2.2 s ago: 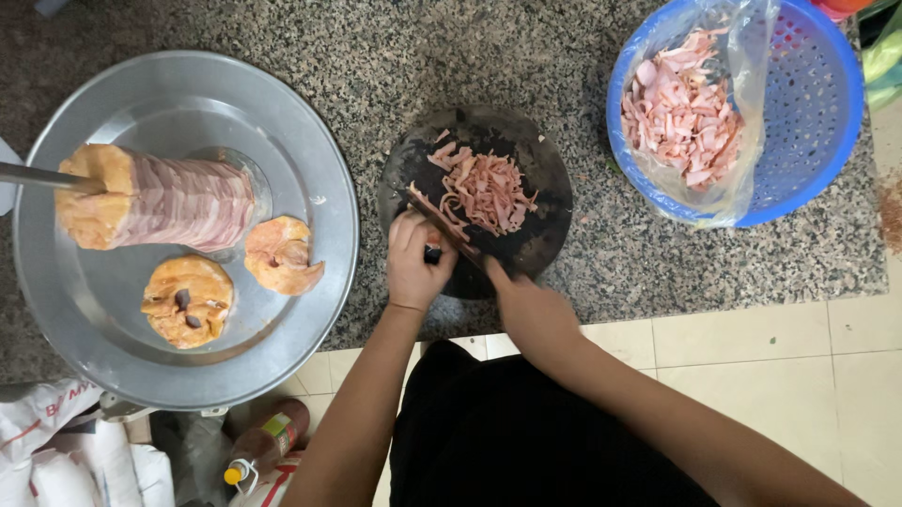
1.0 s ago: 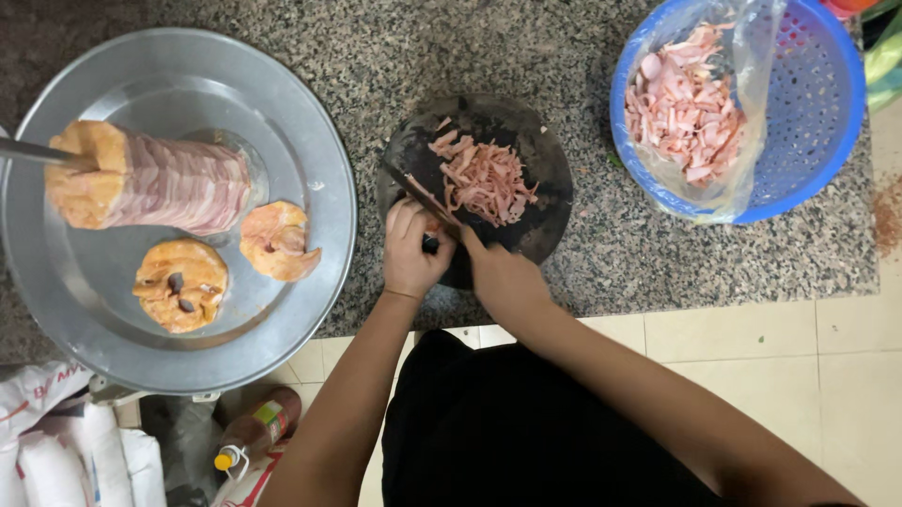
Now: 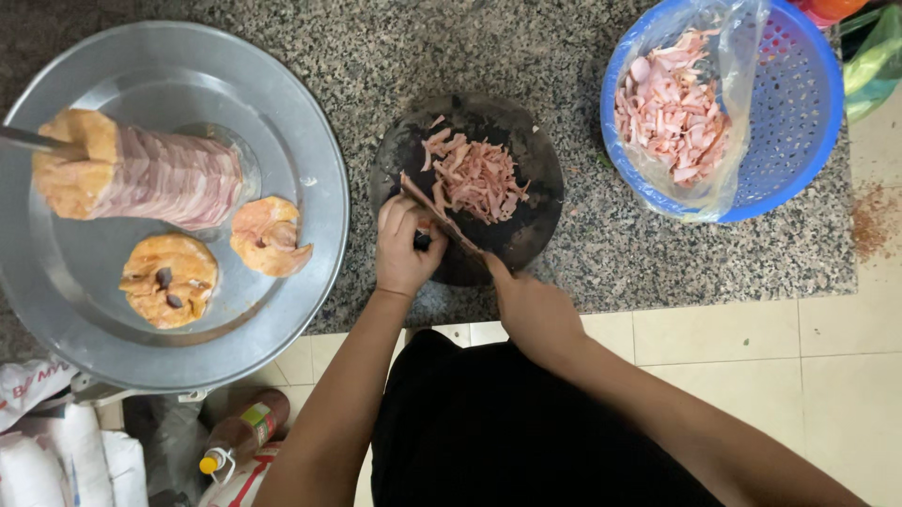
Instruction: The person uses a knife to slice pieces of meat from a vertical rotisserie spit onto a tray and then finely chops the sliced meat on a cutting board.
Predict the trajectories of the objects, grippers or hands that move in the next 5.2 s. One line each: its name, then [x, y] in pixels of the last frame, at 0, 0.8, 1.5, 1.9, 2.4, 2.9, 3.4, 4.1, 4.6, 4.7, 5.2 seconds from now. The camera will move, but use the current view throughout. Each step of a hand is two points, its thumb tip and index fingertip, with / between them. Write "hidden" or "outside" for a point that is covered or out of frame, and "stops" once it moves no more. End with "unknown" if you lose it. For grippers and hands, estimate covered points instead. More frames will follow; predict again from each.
dark-bladed kitchen knife: [451, 228] [409, 190] [453, 216] [416, 189] [424, 201] [455, 237] [440, 214] [456, 240] [439, 215] [423, 198] [453, 234]
right hand: [506, 292]/[492, 252] [470, 260]/[457, 220] [502, 274]/[493, 242] [471, 252]/[457, 214] [475, 251]/[464, 220] [496, 280]/[505, 272] [491, 276]/[481, 250] [511, 299]/[501, 278] [488, 270]/[482, 257] [471, 249]/[466, 236] [510, 296]/[500, 270]

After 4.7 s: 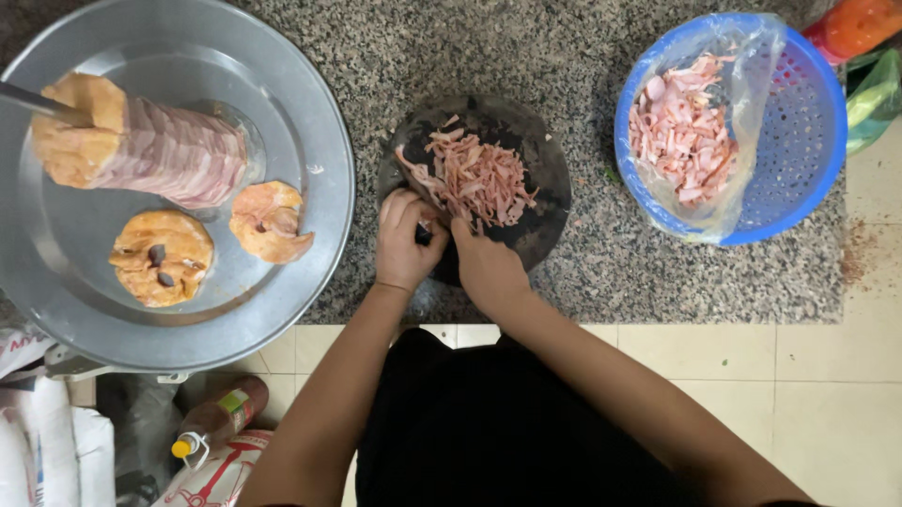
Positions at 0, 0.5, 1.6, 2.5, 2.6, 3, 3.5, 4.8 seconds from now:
dark-bladed kitchen knife: [427, 194] [454, 232] [447, 222] [429, 185] [462, 189] [440, 209] [424, 183] [436, 201]
right hand: [470, 248]/[465, 235] [505, 296]/[497, 270] [498, 284]/[490, 260] [473, 241]/[473, 217] [491, 247]/[495, 229] [482, 265]/[478, 249] [462, 235]/[456, 213] [481, 253]/[474, 208]

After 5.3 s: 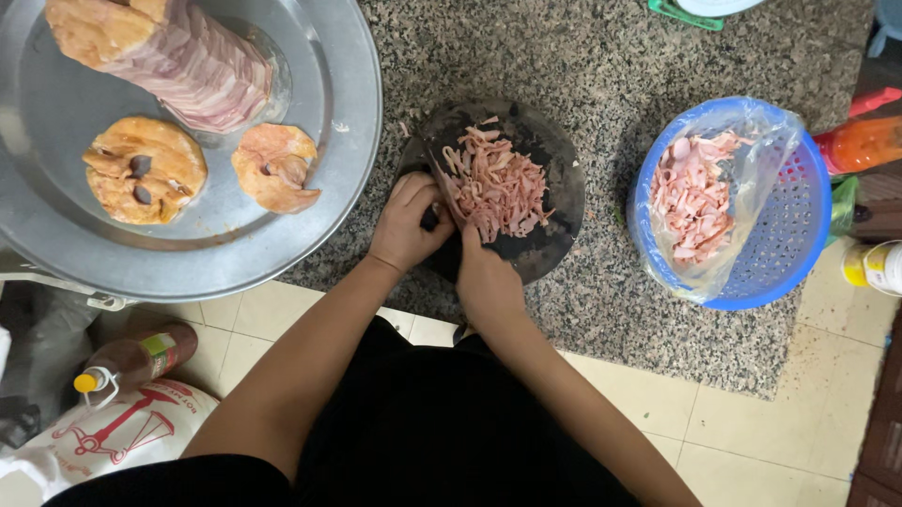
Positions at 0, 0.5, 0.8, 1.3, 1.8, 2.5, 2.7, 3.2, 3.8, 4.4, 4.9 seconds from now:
dark-bladed kitchen knife: [447, 193] [452, 190] [508, 186] [528, 198] [507, 205] [506, 193] [537, 245] [588, 255] [520, 244] [691, 257] [747, 230]
pile of sliced meat strips: [498, 187] [498, 187] [498, 187] [498, 187] [498, 187] [498, 187] [515, 167] [527, 187] [502, 183] [701, 192] [706, 189]
left hand: [446, 215]/[442, 195] [446, 213]/[439, 197] [414, 153]/[419, 143] [408, 119]/[402, 117] [402, 114]/[396, 111] [501, 267]/[553, 244] [484, 233]/[547, 216] [504, 228]/[538, 156] [499, 247]/[488, 124] [693, 239]/[737, 121] [658, 170]/[677, 156]
right hand: [473, 258]/[473, 230] [471, 241]/[475, 225] [516, 254]/[525, 242] [527, 263]/[539, 256] [525, 280]/[546, 264] [529, 284]/[554, 266] [542, 300]/[563, 283] [604, 326]/[600, 313] [527, 255]/[534, 245] [687, 287]/[692, 276] [722, 299]/[728, 282]

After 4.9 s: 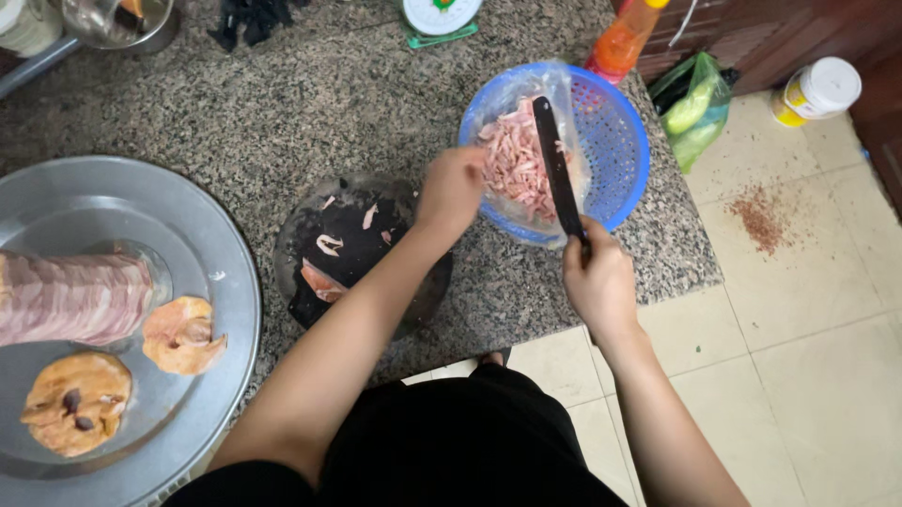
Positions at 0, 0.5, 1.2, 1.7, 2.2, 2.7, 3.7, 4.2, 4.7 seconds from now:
dark-bladed kitchen knife: [558, 175] [431, 235] [449, 237] [584, 211] [523, 200] [368, 280] [360, 286] [338, 261] [352, 279]
left hand: [476, 168]/[483, 150] [353, 293]/[305, 229] [417, 213]/[410, 177] [584, 181]/[561, 131] [398, 236]/[390, 207] [322, 293]/[304, 274] [339, 278]/[328, 266] stops
right hand: [577, 239]/[578, 221] [465, 279]/[464, 255] [467, 276]/[469, 244] [593, 267]/[595, 237] [530, 274]/[541, 238] [406, 319]/[398, 291] [417, 339]/[397, 300] [397, 314]/[377, 281] [414, 333]/[387, 294]

